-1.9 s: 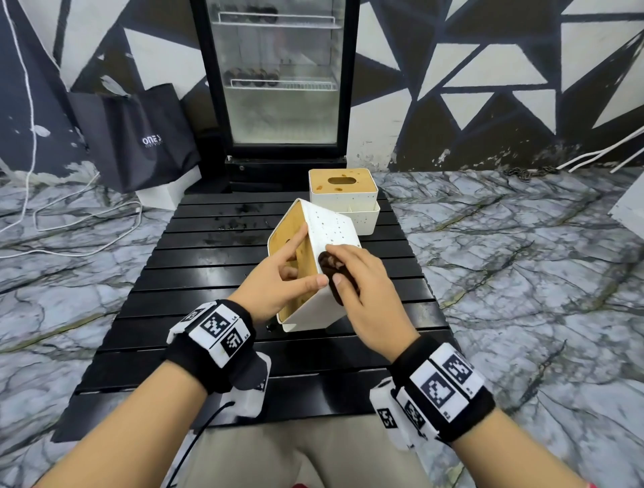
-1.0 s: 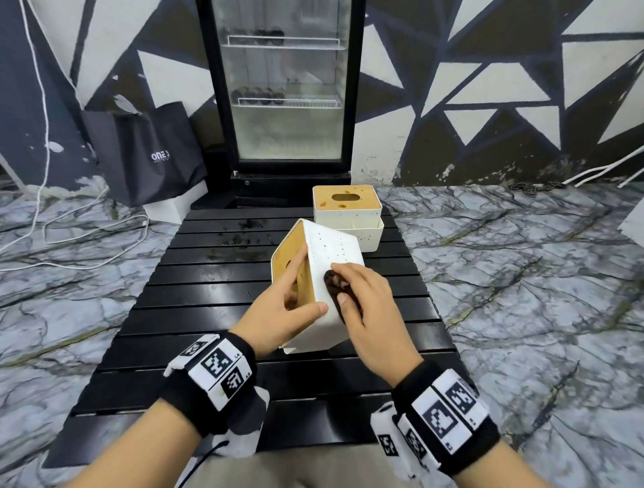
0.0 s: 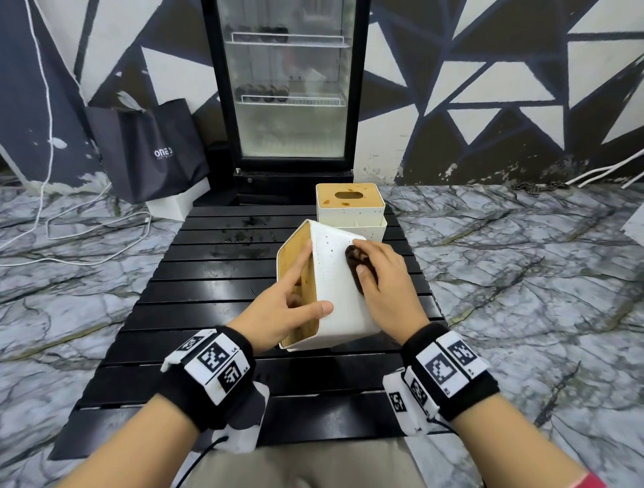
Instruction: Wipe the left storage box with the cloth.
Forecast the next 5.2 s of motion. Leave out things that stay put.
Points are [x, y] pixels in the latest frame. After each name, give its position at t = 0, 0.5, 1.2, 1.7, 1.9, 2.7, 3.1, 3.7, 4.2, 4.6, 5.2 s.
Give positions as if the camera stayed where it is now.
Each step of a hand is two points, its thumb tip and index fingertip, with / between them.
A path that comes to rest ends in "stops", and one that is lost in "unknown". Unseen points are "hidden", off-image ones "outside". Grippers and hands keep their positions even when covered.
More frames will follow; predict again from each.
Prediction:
dark brown cloth: [358, 263] [353, 255] [347, 245] [328, 253] [327, 269] [334, 272] [343, 240] [342, 286] [346, 294] [350, 293] [355, 288]
left hand: [334, 305]/[313, 236] [337, 303]/[318, 234] [338, 307]/[317, 235] [343, 302]/[320, 233] [345, 300]/[321, 233] [340, 302]/[318, 233] [341, 302]/[323, 233] [341, 291]/[314, 228] [329, 286]/[305, 229] [333, 284]/[307, 227] [333, 290]/[310, 229]
right hand: [360, 266]/[354, 241] [356, 257]/[349, 233] [351, 246]/[343, 222] [332, 256]/[322, 228] [331, 273]/[319, 244] [338, 275]/[324, 247] [347, 242]/[336, 218] [346, 291]/[336, 262] [349, 298]/[338, 269] [353, 297]/[342, 268] [358, 287]/[348, 262]

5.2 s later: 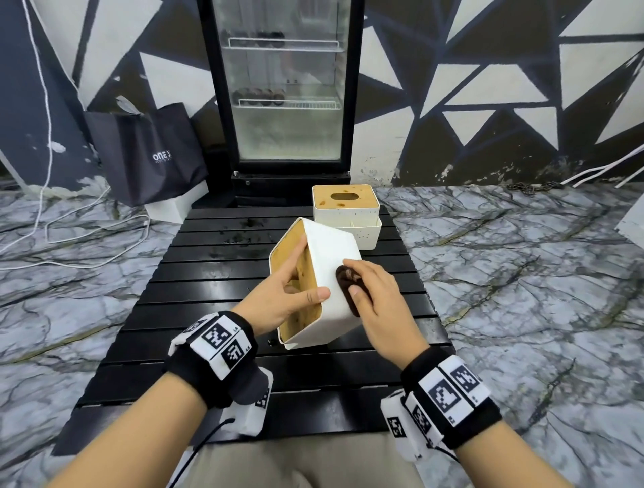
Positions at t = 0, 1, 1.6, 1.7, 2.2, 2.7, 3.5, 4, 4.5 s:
white storage box with wooden lid: [316, 282] [319, 283] [323, 284] [324, 284] [327, 288] [327, 314] [315, 307] stops
dark brown cloth: [349, 285] [345, 271] [332, 251] [327, 245] [352, 241] [363, 269] [337, 293] [332, 291] [340, 294]
left hand: [327, 287]/[305, 228] [333, 301]/[314, 233] [339, 303]/[318, 236] [340, 306]/[318, 237] [329, 324]/[315, 246] [324, 282]/[306, 233] [330, 309]/[309, 249] [328, 308]/[308, 249] [327, 301]/[303, 247]
right hand: [352, 284]/[342, 260] [347, 272]/[338, 247] [337, 252]/[328, 227] [331, 245]/[321, 220] [355, 239]/[346, 220] [367, 268]/[353, 243] [340, 294]/[327, 268] [337, 289]/[323, 265] [341, 293]/[326, 270]

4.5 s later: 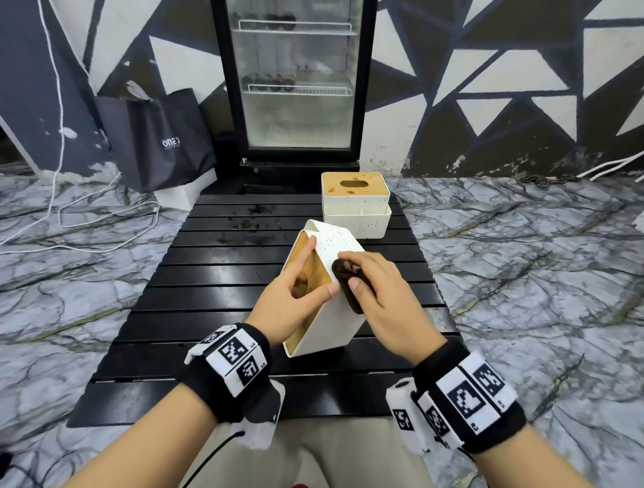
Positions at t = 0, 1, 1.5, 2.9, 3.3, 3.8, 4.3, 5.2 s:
white storage box with wooden lid: [323, 288] [331, 278] [331, 277] [331, 277] [327, 276] [322, 276] [325, 276] [331, 277]
dark brown cloth: [349, 279] [369, 278] [352, 277] [345, 239] [338, 248] [345, 274] [348, 274] [339, 248]
left hand: [336, 285]/[313, 231] [345, 295]/[327, 232] [348, 295]/[331, 232] [349, 298]/[330, 235] [348, 288]/[326, 228] [341, 282]/[317, 226] [340, 286]/[319, 227] [335, 284]/[326, 225]
right hand: [350, 277]/[336, 254] [372, 279]/[362, 254] [355, 278]/[343, 251] [350, 238]/[339, 217] [344, 248]/[332, 225] [349, 273]/[336, 249] [351, 275]/[338, 250] [344, 248]/[332, 225]

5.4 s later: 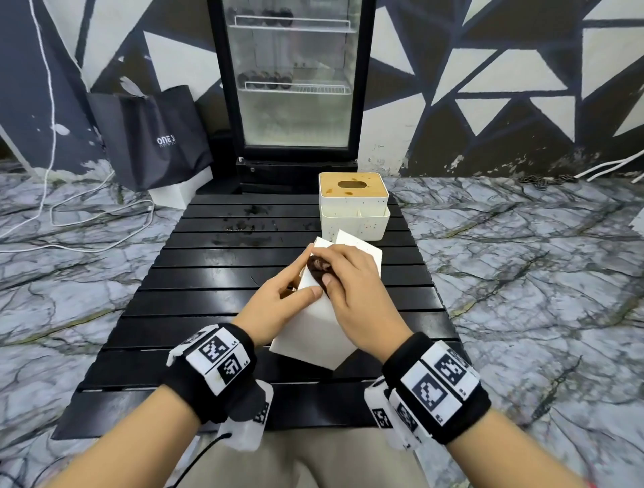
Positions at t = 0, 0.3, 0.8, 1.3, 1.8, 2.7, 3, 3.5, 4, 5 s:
dark brown cloth: [319, 269] [323, 272] [346, 278] [346, 267] [358, 246] [328, 290] [329, 283] [336, 274] [363, 236] [402, 253]
left hand: [321, 288]/[319, 241] [322, 294]/[319, 238] [314, 304]/[313, 238] [315, 309]/[313, 241] [318, 309]/[318, 241] [327, 308]/[324, 239] [330, 310]/[321, 240] [325, 310]/[317, 238] [303, 322]/[310, 248] [294, 338]/[287, 262]
right hand: [327, 276]/[312, 250] [329, 275]/[315, 248] [353, 281]/[342, 255] [352, 272]/[339, 245] [364, 247]/[353, 221] [334, 297]/[321, 266] [335, 290]/[321, 261] [340, 279]/[327, 253] [366, 234]/[353, 213] [400, 239]/[384, 221]

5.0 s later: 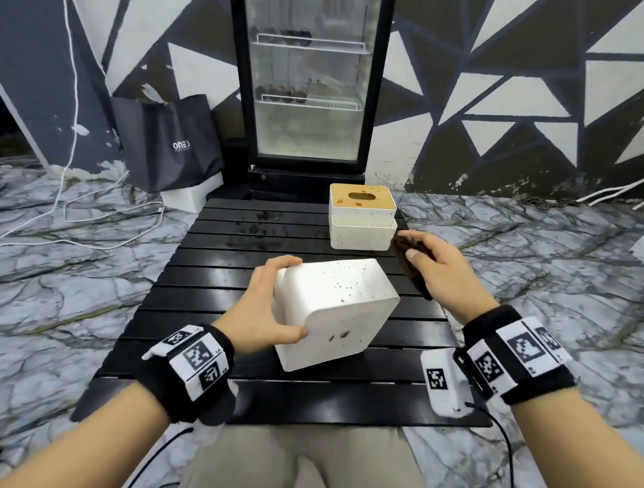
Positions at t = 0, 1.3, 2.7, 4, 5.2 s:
white storage box with wooden lid: [333, 310] [344, 319] [341, 319] [348, 312] [352, 307]
dark brown cloth: [411, 261] [391, 291] [373, 276] [360, 274] [361, 289]
left hand: [308, 333]/[305, 263] [333, 332]/[330, 277] [338, 335]/[331, 277] [361, 333]/[338, 281] [352, 321]/[348, 267]
right hand: [410, 248]/[395, 230] [393, 290]/[379, 266] [380, 279]/[365, 260] [367, 276]/[351, 257] [364, 293]/[347, 274]

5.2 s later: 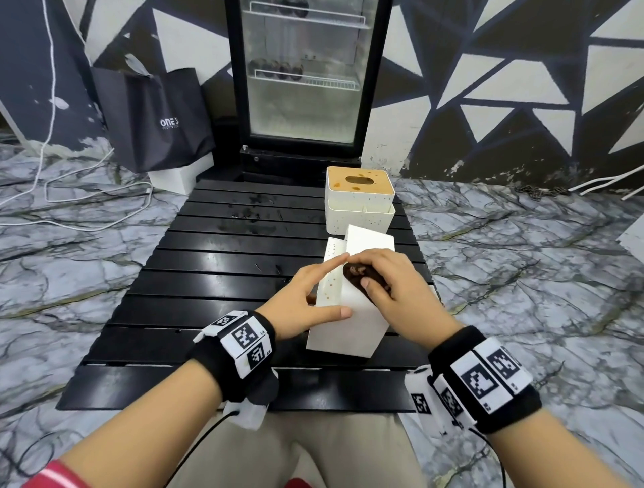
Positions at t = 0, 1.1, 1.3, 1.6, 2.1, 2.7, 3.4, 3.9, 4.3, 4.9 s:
white storage box with wooden lid: [351, 295] [353, 305] [353, 303] [354, 301] [354, 301] [355, 305] [360, 304] [347, 294] [323, 281] [316, 278]
dark brown cloth: [360, 277] [362, 282] [370, 265] [368, 237] [368, 234] [362, 272] [435, 280] [411, 284] [343, 275] [339, 271]
left hand: [350, 309]/[348, 253] [352, 311]/[355, 260] [351, 309]/[354, 259] [353, 309]/[355, 260] [352, 310]/[356, 261] [354, 312]/[356, 260] [389, 306]/[373, 254] [383, 303]/[355, 245] [332, 269]/[315, 229] [316, 264]/[305, 230]
right hand: [364, 280]/[346, 261] [365, 286]/[343, 268] [370, 266]/[353, 250] [371, 239]/[356, 224] [371, 235]/[359, 220] [367, 278]/[355, 254] [432, 277]/[424, 251] [409, 284]/[404, 260] [342, 275]/[342, 246] [341, 274]/[342, 245]

